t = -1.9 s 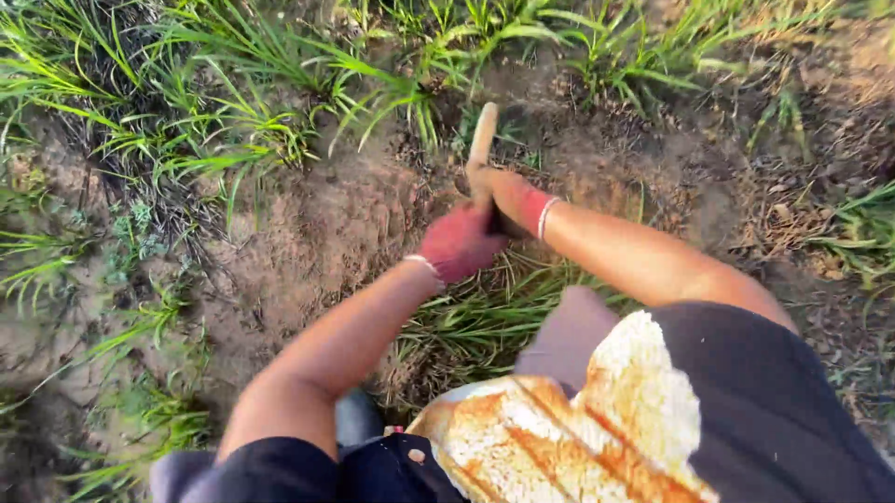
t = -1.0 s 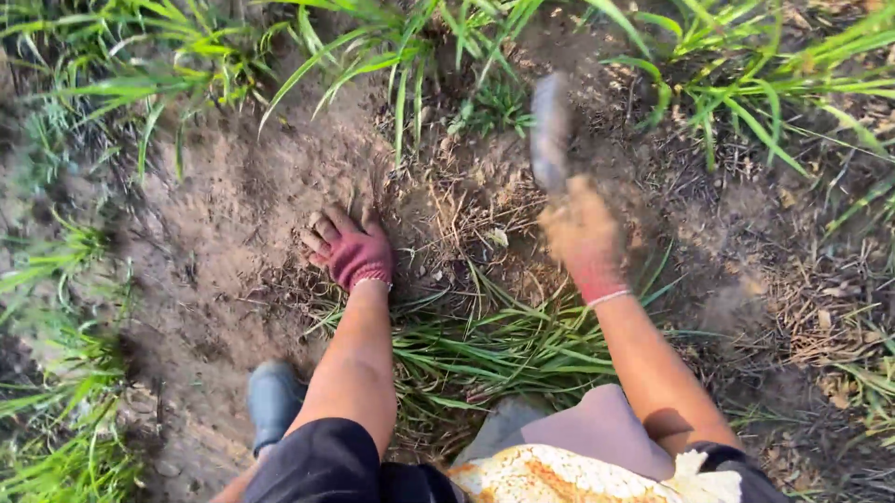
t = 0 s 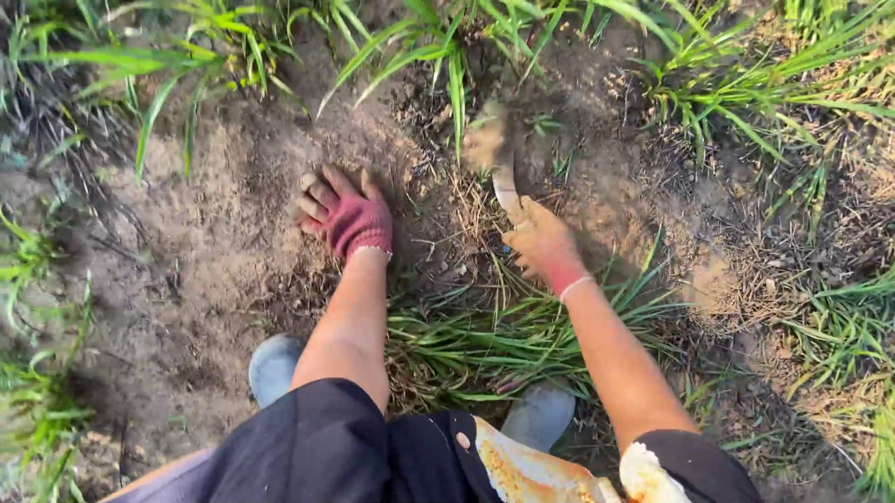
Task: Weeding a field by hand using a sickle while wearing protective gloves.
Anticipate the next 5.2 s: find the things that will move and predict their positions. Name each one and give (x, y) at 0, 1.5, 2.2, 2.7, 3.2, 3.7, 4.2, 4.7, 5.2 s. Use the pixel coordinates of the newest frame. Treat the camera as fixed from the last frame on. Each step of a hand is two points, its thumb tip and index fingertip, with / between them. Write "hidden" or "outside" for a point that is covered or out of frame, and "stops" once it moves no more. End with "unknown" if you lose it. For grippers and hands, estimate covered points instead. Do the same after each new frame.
curved metal sickle: (503, 179) (555, 139) (499, 143) (541, 171) (860, 187) (828, 133) (731, 150) (802, 135) (755, 196)
left hand: (366, 172)/(320, 163) (371, 169)/(321, 164) (374, 171)/(323, 162) (379, 173)/(330, 164) (449, 183)/(403, 144) (527, 163)/(497, 132) (539, 158)/(513, 125) (545, 162)/(518, 132) (551, 169)/(525, 137)
right hand: (513, 241)/(527, 200) (528, 195)/(537, 168) (553, 165)/(522, 178) (561, 228)/(558, 207) (795, 211)/(833, 202) (774, 177)/(791, 164) (717, 183)/(746, 149) (770, 164)/(789, 156) (726, 242)/(724, 227)

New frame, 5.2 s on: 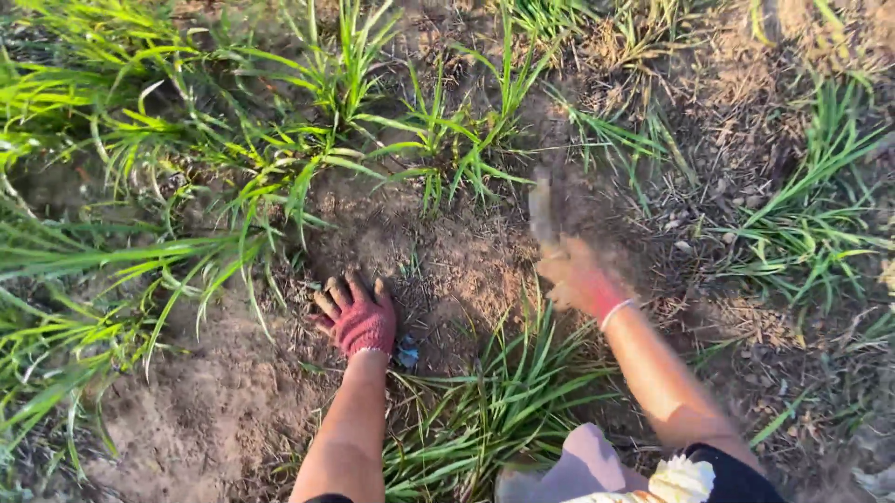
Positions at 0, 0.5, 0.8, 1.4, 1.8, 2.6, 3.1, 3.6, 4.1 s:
curved metal sickle: (543, 212) (391, 313) (323, 288) (323, 297) (372, 251) (424, 175) (343, 161) (416, 195) (392, 174)
leafy green grass clump: (468, 140) (468, 140) (468, 140) (468, 140) (496, 127) (495, 108) (494, 116) (490, 114) (495, 127)
left hand: (381, 283)/(347, 272) (403, 345)/(402, 349) (330, 298)/(329, 301) (312, 335)/(318, 328) (376, 304)/(358, 283) (430, 231)/(413, 202) (385, 206)/(362, 194) (406, 248)/(402, 216) (404, 233)/(383, 208)
right hand: (538, 268)/(546, 246) (400, 356)/(401, 363) (415, 340)/(413, 326) (410, 299)/(418, 289) (455, 183)/(453, 171) (459, 170)/(461, 164) (462, 172)/(457, 164) (454, 168)/(447, 155) (453, 172)/(452, 173)

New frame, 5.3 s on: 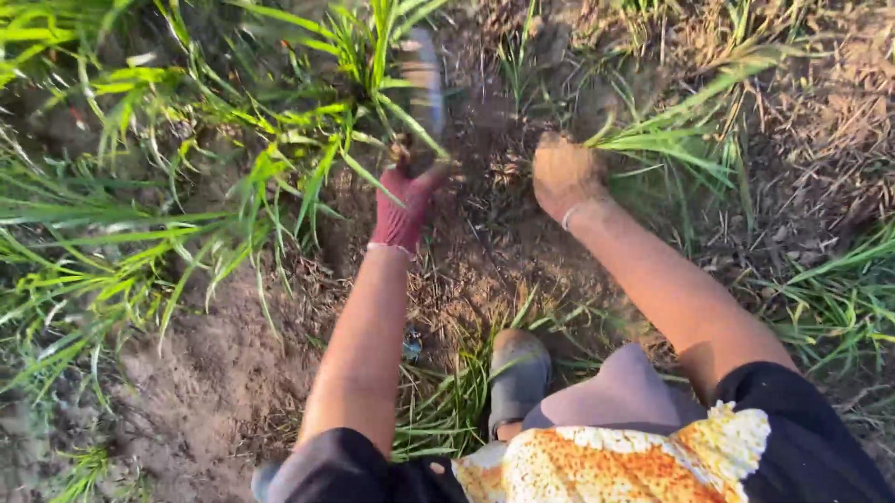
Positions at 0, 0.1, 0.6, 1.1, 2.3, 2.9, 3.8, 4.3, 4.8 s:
curved metal sickle: (424, 95) (430, 115) (503, 159) (467, 103) (567, 111) (551, 49) (485, 38) (587, 106) (405, 250)
leafy green grass clump: (640, 140) (633, 146) (658, 155) (676, 170) (740, 189) stops
left hand: (445, 168)/(437, 156) (452, 185)/(438, 169) (462, 221)/(468, 177) (473, 177)/(467, 158) (531, 177)/(539, 143) (536, 122)/(531, 82) (486, 132)/(481, 92) (540, 145)/(560, 106) (391, 313)/(382, 272)
right hand: (545, 166)/(546, 160) (548, 168)/(551, 157) (572, 172)/(571, 166) (599, 177)/(605, 182) (602, 213)/(656, 178) (598, 222)/(651, 182) (604, 218)/(657, 177) (600, 213)/(648, 169) (642, 216)/(677, 188)

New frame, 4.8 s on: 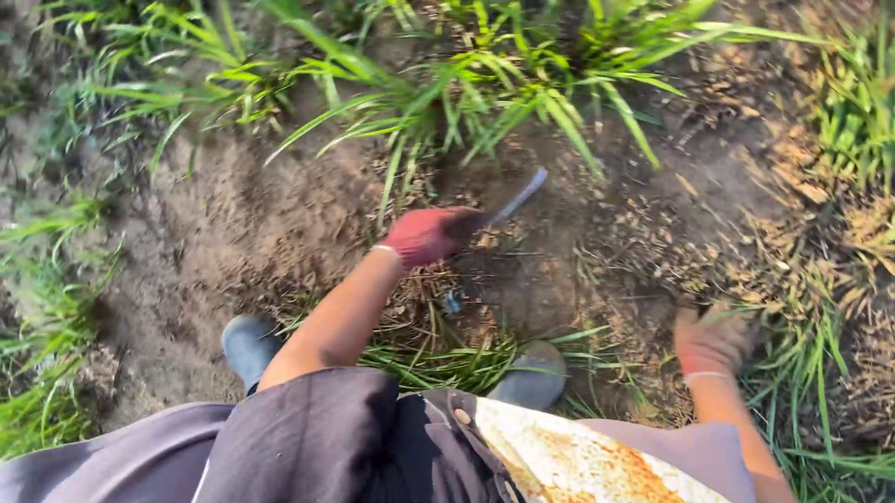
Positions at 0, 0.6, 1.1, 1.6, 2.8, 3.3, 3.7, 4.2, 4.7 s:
curved metal sickle: (512, 203) (392, 116) (260, 99) (396, 139) (400, 141) (354, 93) (280, 144) (10, 101) (138, 123)
long-bladed grass clump: (420, 105) (420, 105) (419, 117) (527, 171) (532, 245) (542, 258) (505, 248) (494, 254) (494, 254)
small green grass tuft: (238, 81) (238, 81) (238, 81) (238, 81) (238, 81) (238, 81) (238, 81) (238, 81) (205, 66)
left hand: (463, 246)/(476, 208) (368, 183)/(371, 145) (284, 180)/(268, 133) (362, 161)/(369, 142) (362, 172)/(381, 146) (369, 171)/(370, 132) (259, 192)/(276, 157) (78, 134)/(50, 109) (143, 181)/(149, 148)
right hand: (686, 310)/(725, 306) (481, 288)/(511, 293) (406, 144)/(409, 142) (448, 142)/(451, 138) (448, 206)/(459, 211) (459, 216)/(463, 203) (391, 224)/(407, 214) (278, 245)/(293, 223) (226, 130)/(202, 111)

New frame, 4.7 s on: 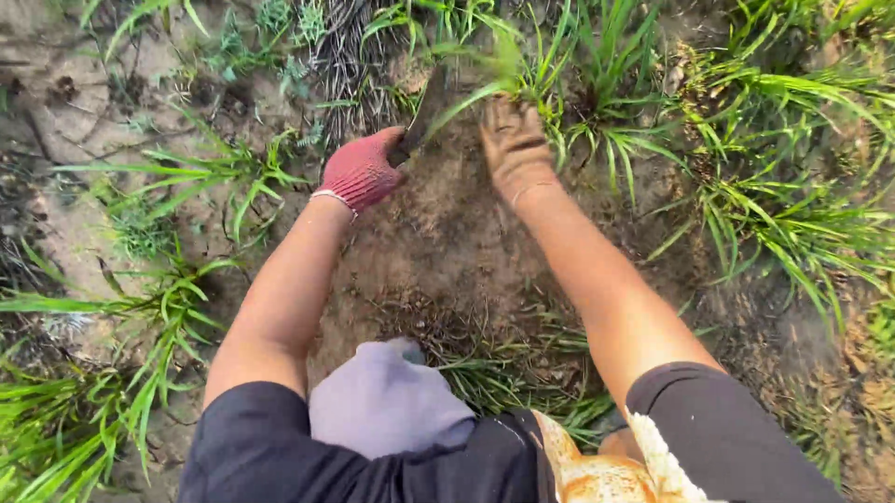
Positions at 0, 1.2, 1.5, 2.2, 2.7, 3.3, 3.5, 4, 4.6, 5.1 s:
curved metal sickle: (424, 112) (506, 16) (499, 114) (488, 108) (522, 153) (485, 109) (532, 150) (522, 118) (487, 86) (552, 186)
small green grass tuft: (517, 87) (682, 221) stops
left hand: (401, 175)/(405, 136) (487, 77)/(476, 36) (477, 157)/(471, 135) (484, 171)/(469, 141) (493, 184)/(487, 161) (512, 188)/(507, 159) (515, 205)/(512, 168) (544, 187)/(525, 149) (526, 167)/(503, 142) (540, 232)/(540, 194)
right hand: (489, 149)/(474, 121) (567, 220)/(575, 199) (557, 230)/(570, 208) (553, 239)/(567, 220) (549, 247)/(563, 218) (575, 251)/(597, 224) (571, 252)/(594, 227) (570, 255)/(590, 228) (569, 249)/(594, 227) (571, 247)/(597, 219)

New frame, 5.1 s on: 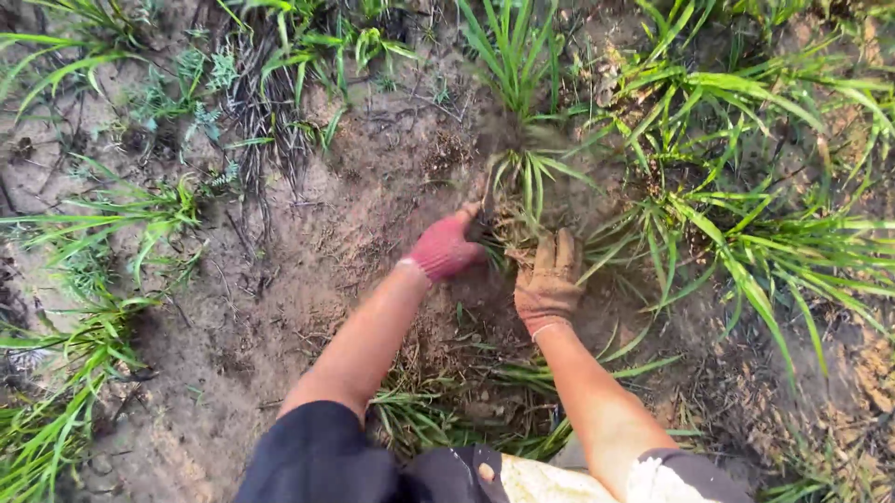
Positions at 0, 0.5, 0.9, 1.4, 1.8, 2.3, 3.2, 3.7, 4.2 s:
curved metal sickle: (488, 196) (459, 166) (426, 150) (497, 135) (481, 67) (529, 141) (516, 146) (522, 210) (489, 94)
upright dark green grass clump: (517, 70) (517, 70) (588, 88) (600, 202) (591, 208) (585, 321) (519, 349) (533, 347) (533, 347)
left hand: (479, 248)/(475, 205) (446, 230)/(441, 187) (416, 220)/(405, 179) (459, 184)/(472, 147) (462, 151)/(463, 94) (494, 160)/(500, 129) (476, 208)/(495, 175) (483, 238)/(495, 214) (539, 168)/(511, 147)
right hand: (522, 264)/(548, 231) (520, 241)/(548, 220) (531, 119)/(519, 94) (544, 176)/(549, 172) (552, 176)/(548, 174) (527, 275)/(528, 275) (448, 360)/(443, 354) (611, 348)/(618, 324) (597, 313)/(595, 296)

